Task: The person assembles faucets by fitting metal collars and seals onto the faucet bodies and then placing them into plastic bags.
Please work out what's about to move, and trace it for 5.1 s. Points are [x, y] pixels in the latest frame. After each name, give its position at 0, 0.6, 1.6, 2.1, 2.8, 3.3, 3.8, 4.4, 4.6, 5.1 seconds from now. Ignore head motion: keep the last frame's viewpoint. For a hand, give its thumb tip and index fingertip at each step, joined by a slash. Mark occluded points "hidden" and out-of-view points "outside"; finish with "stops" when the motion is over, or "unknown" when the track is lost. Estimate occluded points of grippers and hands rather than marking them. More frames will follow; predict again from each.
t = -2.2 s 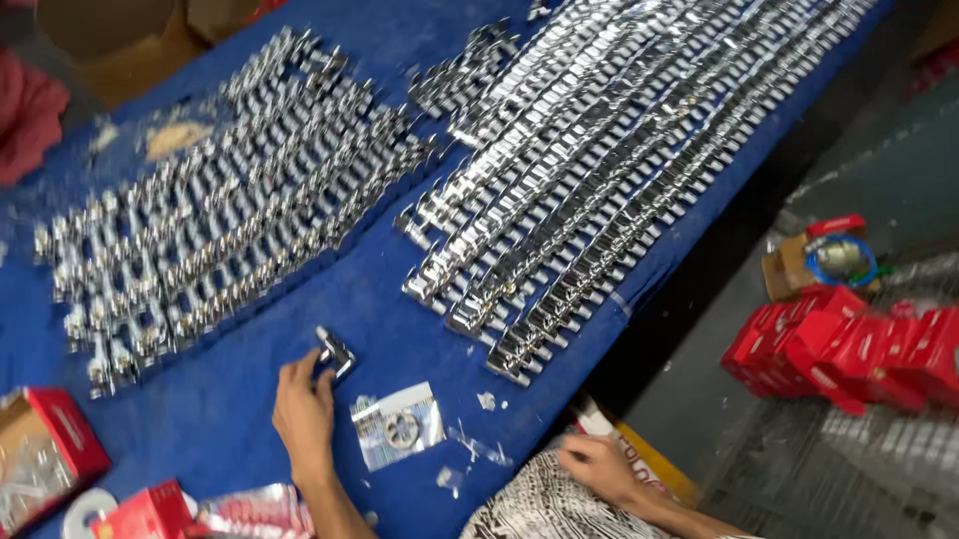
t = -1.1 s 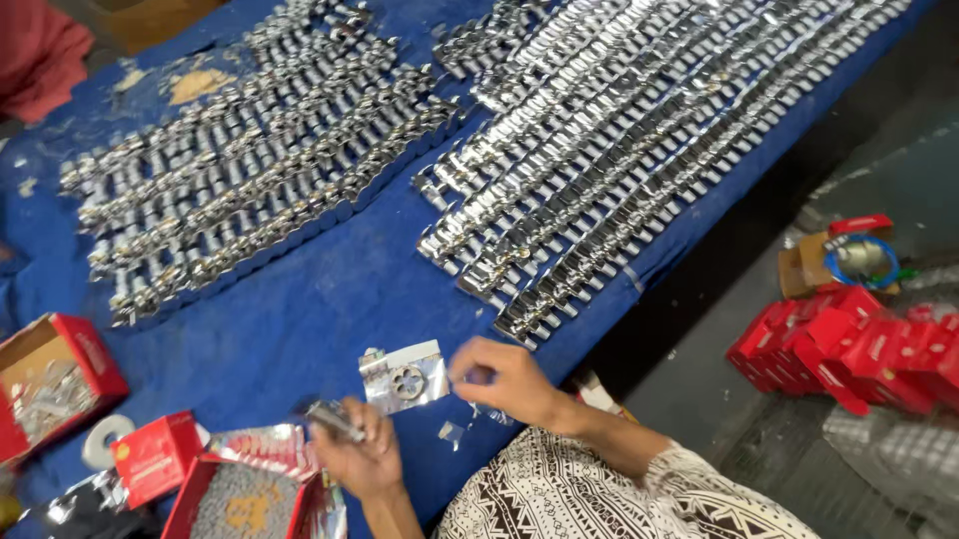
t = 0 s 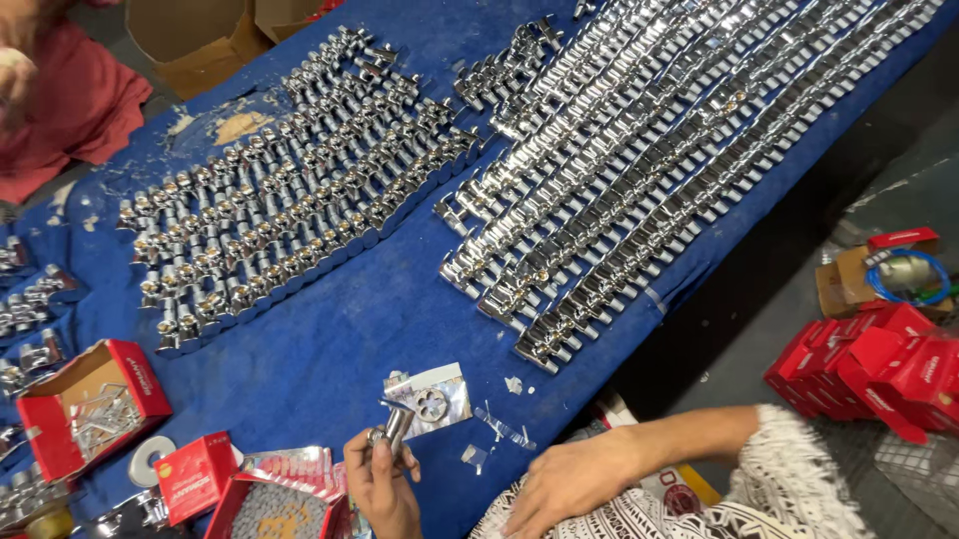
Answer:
chrome angle faucet: [396, 425] [394, 425] [467, 402] [462, 392] [496, 393] [489, 403] [491, 398] [453, 382] [475, 377] [475, 382]
left hand: [378, 447]/[377, 432] [373, 445]/[380, 429] [459, 421]/[448, 404] [453, 407]/[472, 395] outside/[297, 538] [304, 536]/[304, 529] outside [429, 424]/[419, 414] [457, 405]/[447, 398] [470, 405]/[460, 398]
right hand: [550, 521]/outside [588, 256]/[503, 246] [480, 387]/[475, 384] [473, 407]/[450, 384] [504, 406]/[486, 384] [499, 413]/[478, 393] [500, 406]/[478, 393] [467, 406]/[457, 377] [481, 404]/[474, 371] [478, 408]/[484, 377]

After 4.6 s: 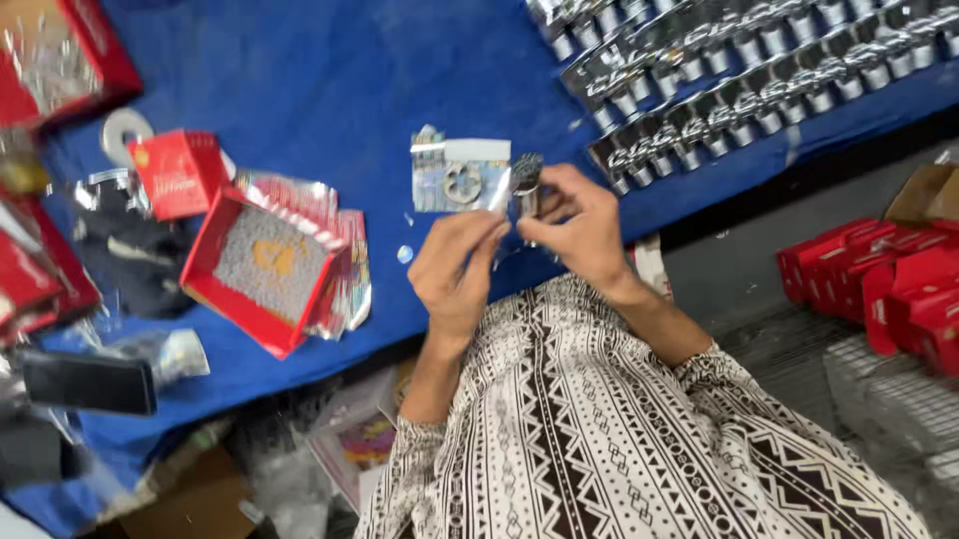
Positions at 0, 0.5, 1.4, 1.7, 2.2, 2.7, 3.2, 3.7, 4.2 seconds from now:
chrome angle faucet: [524, 186] [529, 196] [533, 203] [494, 227] [486, 240] [482, 223] [507, 233] [394, 201] [418, 141]
holographic sticker sheet: [460, 172] [460, 172] [460, 172] [460, 172] [460, 172] [460, 172] [460, 172] [478, 184] [473, 176]
round metal collar: [463, 183] [463, 183] [463, 183] [463, 183] [463, 183] [463, 183] [463, 183] [482, 192] [491, 188]
left hand: [500, 219]/[494, 206] [516, 224]/[510, 213] [520, 221]/[525, 192] [452, 232]/[491, 198] [464, 253]/[458, 230] [451, 243]/[442, 224] [501, 261]/[504, 234] [407, 228]/[417, 204] [427, 170]/[446, 153]
right hand: [519, 220]/[526, 178] [515, 225]/[539, 193] [524, 236]/[542, 190] [495, 264]/[497, 220] [502, 224]/[482, 219] [500, 233]/[484, 209] [527, 229]/[501, 211] [524, 185]/[509, 167] [471, 154]/[470, 138]

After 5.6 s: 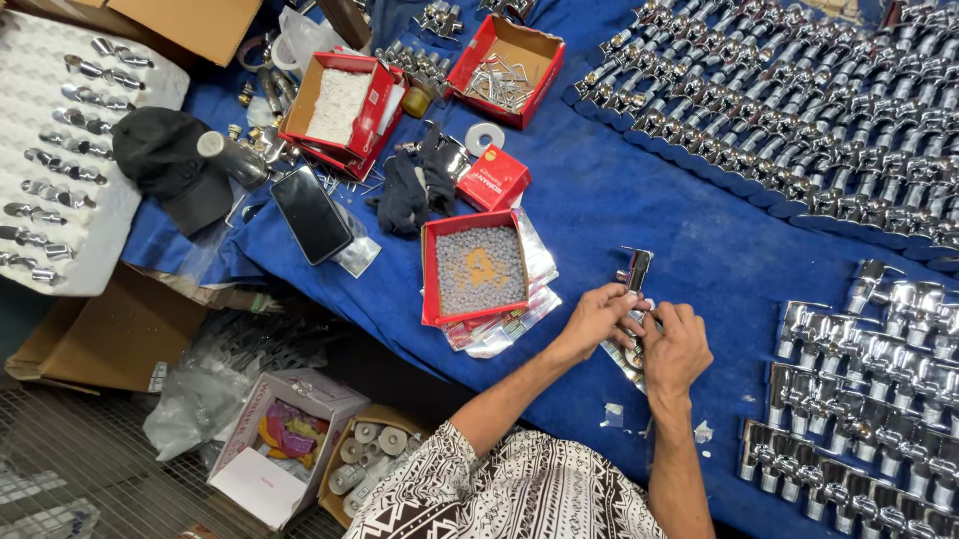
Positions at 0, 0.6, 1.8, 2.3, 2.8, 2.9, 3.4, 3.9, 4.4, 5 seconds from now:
chrome angle faucet: [637, 273] [638, 267] [633, 275] [616, 317] [617, 323] [617, 321] [608, 304] [622, 322] [648, 319] [666, 305]
holographic sticker sheet: [629, 347] [632, 347] [644, 356] [649, 358] [648, 350] [650, 348] [673, 347] [668, 356] [675, 363] [681, 361]
round metal collar: [634, 355] [636, 353] [645, 360] [645, 362] [645, 354] [646, 352] [667, 355] [661, 364] [663, 367] [670, 366]
left hand: [632, 296]/[642, 298] [634, 283]/[644, 289] [629, 299]/[640, 302] [610, 342]/[616, 338] [612, 351]/[616, 347] [612, 347]/[617, 347] [610, 333]/[618, 329] [621, 347]/[625, 342] [639, 343]/[642, 339] [657, 328]/[654, 329]
right hand: [649, 312]/[655, 313] [651, 311]/[660, 316] [677, 343]/[704, 317] [683, 366]/[706, 337] [685, 355]/[711, 326] [685, 354]/[716, 325] [700, 363]/[756, 335] [699, 365]/[740, 337] [700, 368]/[733, 345] [706, 368]/[743, 346]

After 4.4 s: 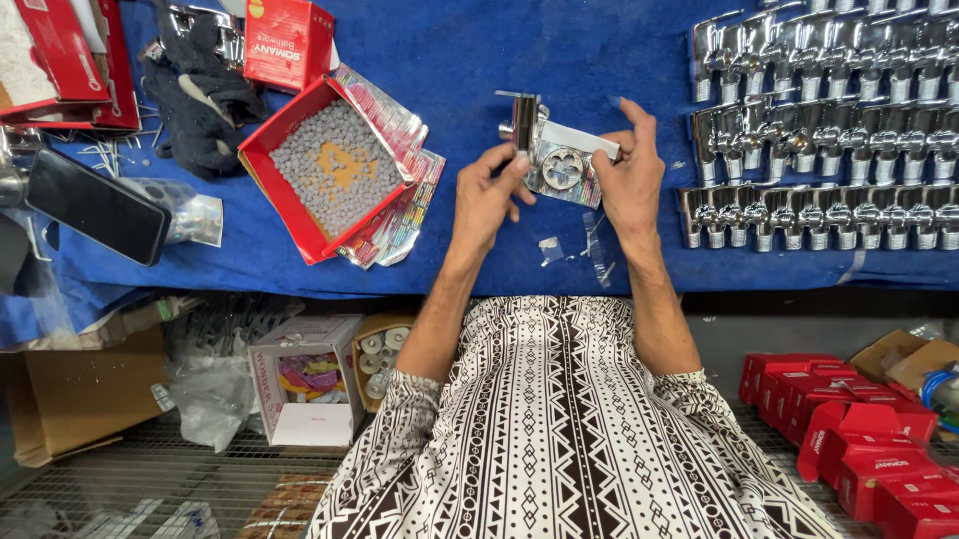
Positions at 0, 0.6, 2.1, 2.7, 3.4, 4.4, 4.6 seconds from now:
chrome angle faucet: [523, 124] [535, 95] [450, 134] [451, 135] [452, 139] [487, 150] [520, 182]
holographic sticker sheet: [569, 162] [585, 157] [510, 162] [533, 164] stops
round metal collar: [562, 169] [572, 165] [539, 176] stops
small holographic sticker: [616, 102] [624, 98] hidden [543, 42] [614, 17] [603, 66] [601, 78]
left hand: [524, 160]/[528, 150] [536, 130]/[536, 130] [462, 168]/[470, 158] [462, 169]/[471, 159] [461, 173]/[470, 163] [484, 196]/[512, 182] [502, 220]/[541, 214]
right hand: [601, 148]/[626, 102] [606, 145]/[636, 98] [537, 110]/[529, 39] [546, 101]/[552, 41] [597, 73]/[630, 13] [579, 192]/[573, 143] [580, 170]/[613, 89]

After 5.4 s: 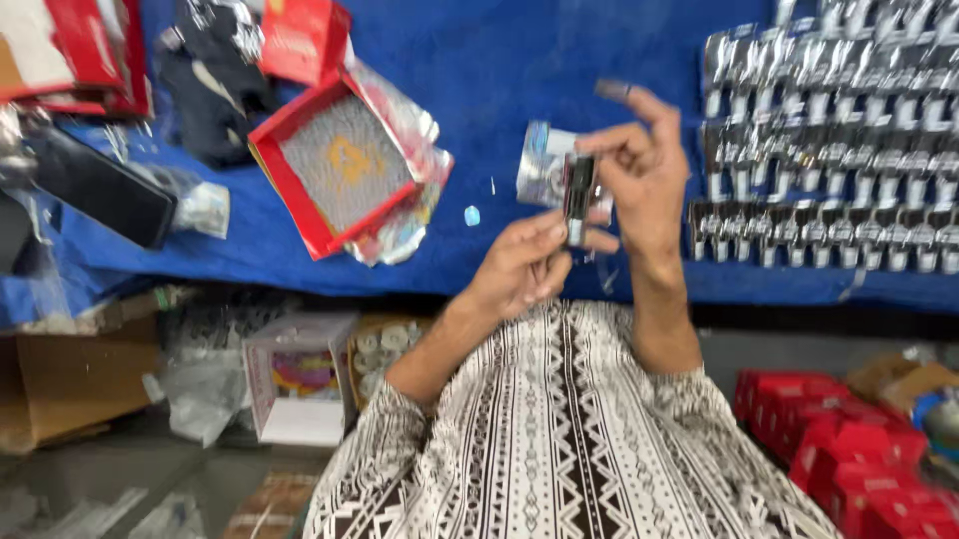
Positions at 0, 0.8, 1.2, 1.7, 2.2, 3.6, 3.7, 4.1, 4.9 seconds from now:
chrome angle faucet: [578, 192] [574, 194] [543, 168] [549, 169] [542, 169] [588, 177] [583, 179] [601, 214] [566, 197]
small holographic sticker: [611, 90] [629, 91] [571, 193] [549, 183] [542, 179] [576, 194] [579, 195] [602, 220] hidden
left hand: [556, 228]/[596, 218] [553, 228]/[587, 219] [534, 206]/[562, 197] [541, 205]/[564, 206] [537, 206]/[561, 200] [568, 227]/[578, 207] [566, 224]/[578, 206] [583, 237]/[609, 234] [598, 192]/[607, 178]
right hand: [600, 156]/[627, 94] [597, 162]/[642, 97] [598, 239]/[593, 191] [569, 230]/[568, 185] [560, 215]/[566, 167] [559, 235]/[567, 194] [568, 242]/[572, 209] [609, 237]/[624, 206] outside

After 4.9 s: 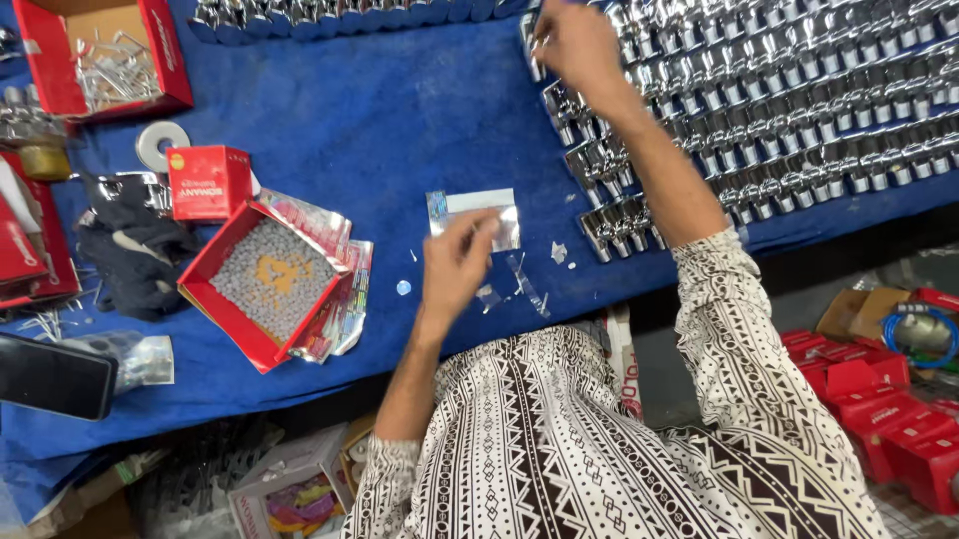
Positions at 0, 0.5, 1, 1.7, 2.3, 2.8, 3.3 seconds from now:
chrome angle faucet: [470, 237] [512, 54] [514, 62] [595, 32] [592, 28] hidden hidden
left hand: [494, 223]/[499, 210] [524, 72]/[528, 42] [508, 77]/[510, 58] [579, 43]/[591, 2] [581, 35]/outside outside outside
right hand: [534, 46]/[540, 26] [595, 34]/[592, 10] [598, 38]/[601, 17] [601, 49]/[608, 22] [608, 52]/[621, 27] [563, 220]/[561, 215] [497, 270]/[494, 268]

